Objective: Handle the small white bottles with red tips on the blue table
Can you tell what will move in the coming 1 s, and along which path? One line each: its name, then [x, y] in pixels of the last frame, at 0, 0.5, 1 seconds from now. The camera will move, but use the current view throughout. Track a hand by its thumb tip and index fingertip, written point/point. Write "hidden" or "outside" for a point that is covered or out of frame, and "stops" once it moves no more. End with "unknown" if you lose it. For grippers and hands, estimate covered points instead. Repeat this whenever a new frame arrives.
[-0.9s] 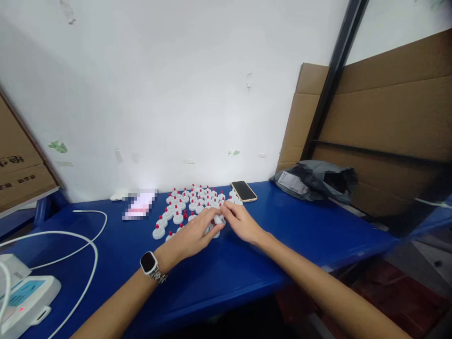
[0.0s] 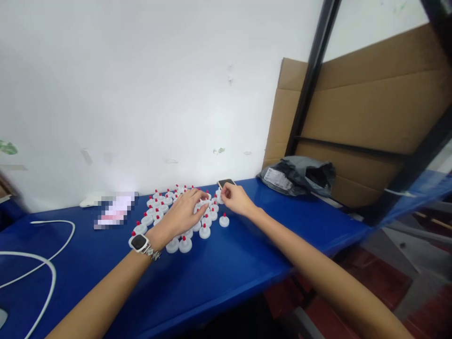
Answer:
small white plastic nozzle cap: [220, 193] [152, 207] [151, 211]
left hand: [210, 203]/[211, 198] [158, 210]/[160, 206] [156, 213]/[159, 213]
right hand: [224, 195]/[223, 195] [175, 198]/[174, 200] [168, 214]/[172, 213]

